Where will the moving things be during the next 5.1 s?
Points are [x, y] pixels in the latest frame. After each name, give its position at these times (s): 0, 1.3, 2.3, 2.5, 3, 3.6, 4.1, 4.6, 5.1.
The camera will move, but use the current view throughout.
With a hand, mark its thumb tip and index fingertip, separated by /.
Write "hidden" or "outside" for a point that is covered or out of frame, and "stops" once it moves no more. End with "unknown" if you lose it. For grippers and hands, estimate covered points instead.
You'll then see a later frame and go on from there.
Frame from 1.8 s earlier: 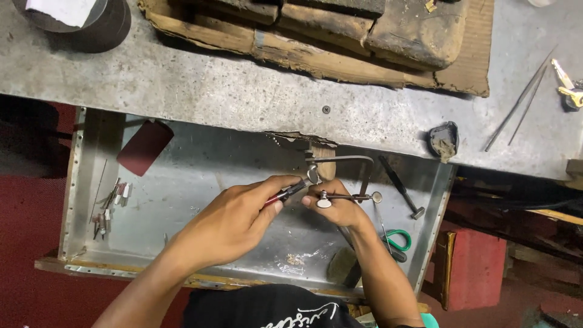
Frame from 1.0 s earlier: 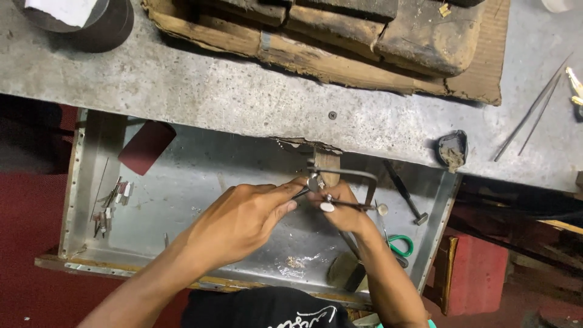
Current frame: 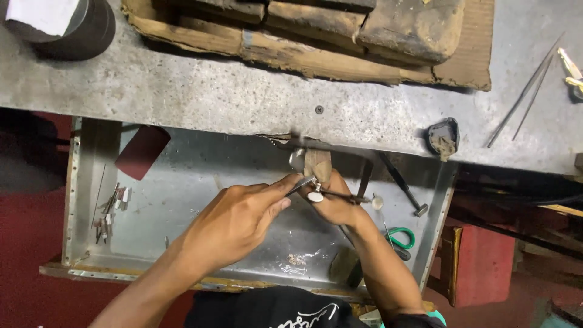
jeweler's saw: [335, 173] [335, 198] [323, 189] [327, 200] [325, 195] [323, 197] [331, 192] [343, 189] [334, 184]
right hand: [303, 185]/[316, 196] [309, 188]/[326, 207] [313, 187]/[328, 203] [313, 190]/[326, 209] [316, 192]/[321, 203] [317, 194]/[326, 207] [311, 186]/[316, 198] [307, 191]/[333, 204] [308, 185]/[324, 196]

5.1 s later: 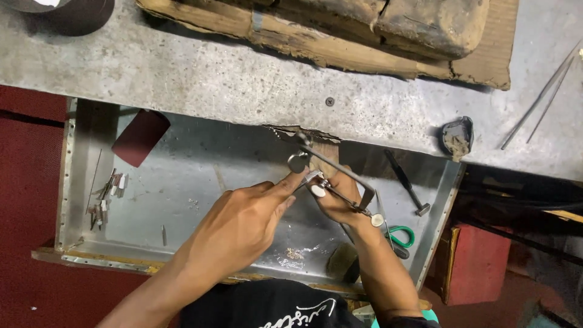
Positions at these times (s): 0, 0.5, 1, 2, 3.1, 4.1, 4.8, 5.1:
jeweler's saw: [339, 179] [330, 186] [333, 198] [321, 192] [322, 201] [305, 188] [324, 197] [331, 193]
left hand: [285, 205]/[306, 170] [288, 205]/[308, 174] [289, 204]/[307, 175] [289, 206]/[306, 171] [287, 206]/[306, 174] [278, 210]/[309, 169] [281, 212]/[300, 176] [276, 222]/[301, 182]
right hand: [311, 180]/[328, 192] [316, 177]/[316, 186] [322, 190]/[321, 198] [324, 192]/[326, 196] [320, 191]/[331, 208] [320, 185]/[321, 190] [317, 191]/[322, 204] [317, 191]/[325, 205]

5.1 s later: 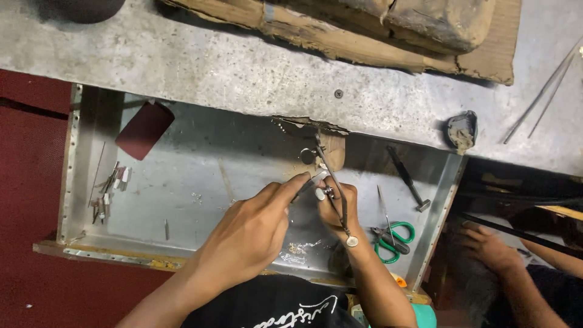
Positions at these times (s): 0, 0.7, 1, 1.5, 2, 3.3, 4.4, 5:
jeweler's saw: [333, 187] [331, 189] [335, 181] [334, 182] [329, 181] [313, 186] [307, 181] [313, 193]
red-handled pliers: [308, 185] [309, 183] [315, 179] stops
left hand: [282, 213]/[307, 174] [298, 205]/[311, 166] [290, 208]/[313, 166] [286, 208]/[314, 167] [289, 206]/[312, 168] [290, 206]/[315, 169] [288, 209]/[318, 168] [290, 206]/[313, 171]
right hand: [320, 185]/[327, 199] [322, 186]/[322, 192] [322, 180]/[331, 194] [324, 180]/[329, 192] [326, 176]/[325, 170] [319, 186]/[320, 190] [314, 178]/[318, 186] [317, 196]/[320, 203]

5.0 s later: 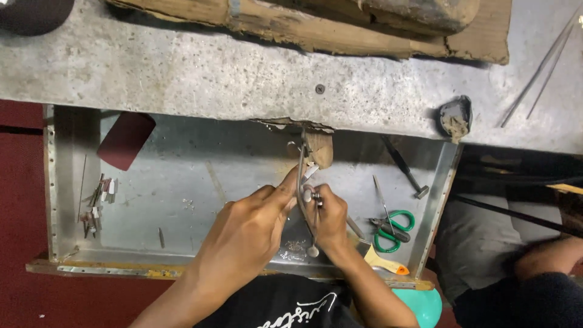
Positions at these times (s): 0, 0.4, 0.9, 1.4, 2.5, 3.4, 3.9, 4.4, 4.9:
jeweler's saw: [305, 191] [301, 192] [298, 178] [295, 174] [299, 169] [316, 178] [325, 193] [324, 187] [321, 168]
left hand: [277, 211]/[299, 173] [281, 211]/[293, 200] [281, 212]/[300, 188] [282, 211]/[303, 172] [278, 213]/[301, 176] [279, 210]/[301, 168] stops
right hand: [309, 194]/[313, 200] [310, 194]/[309, 200] [306, 183]/[311, 193] [302, 176]/[312, 188] [305, 178]/[312, 190] [312, 182]/[317, 193] [315, 191]/[311, 196] [316, 190]/[319, 198] [312, 177]/[310, 179]

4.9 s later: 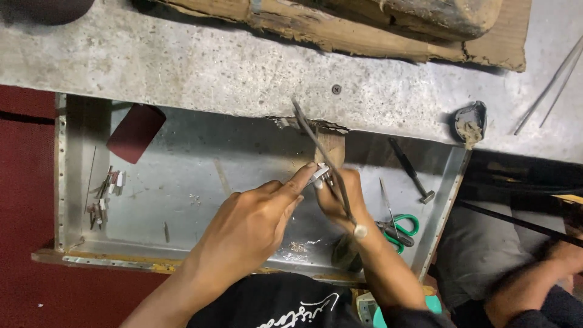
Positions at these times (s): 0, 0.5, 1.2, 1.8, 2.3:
jeweler's saw: [329, 167] [323, 165] [332, 182] [314, 163] [335, 169]
red-handled pliers: [312, 179] [311, 178] [310, 178] [309, 179] [314, 194]
small silver metal piece: [323, 167] [322, 167] [321, 166] [322, 168] [327, 184]
left hand: [290, 206]/[312, 163] [289, 207]/[310, 163] [290, 205]/[312, 164] [289, 203]/[310, 165] [288, 217]/[314, 181]
right hand: [320, 175]/[317, 176] [318, 167]/[333, 184] [328, 184]/[339, 197] [327, 176]/[336, 182] [320, 175]/[317, 184]

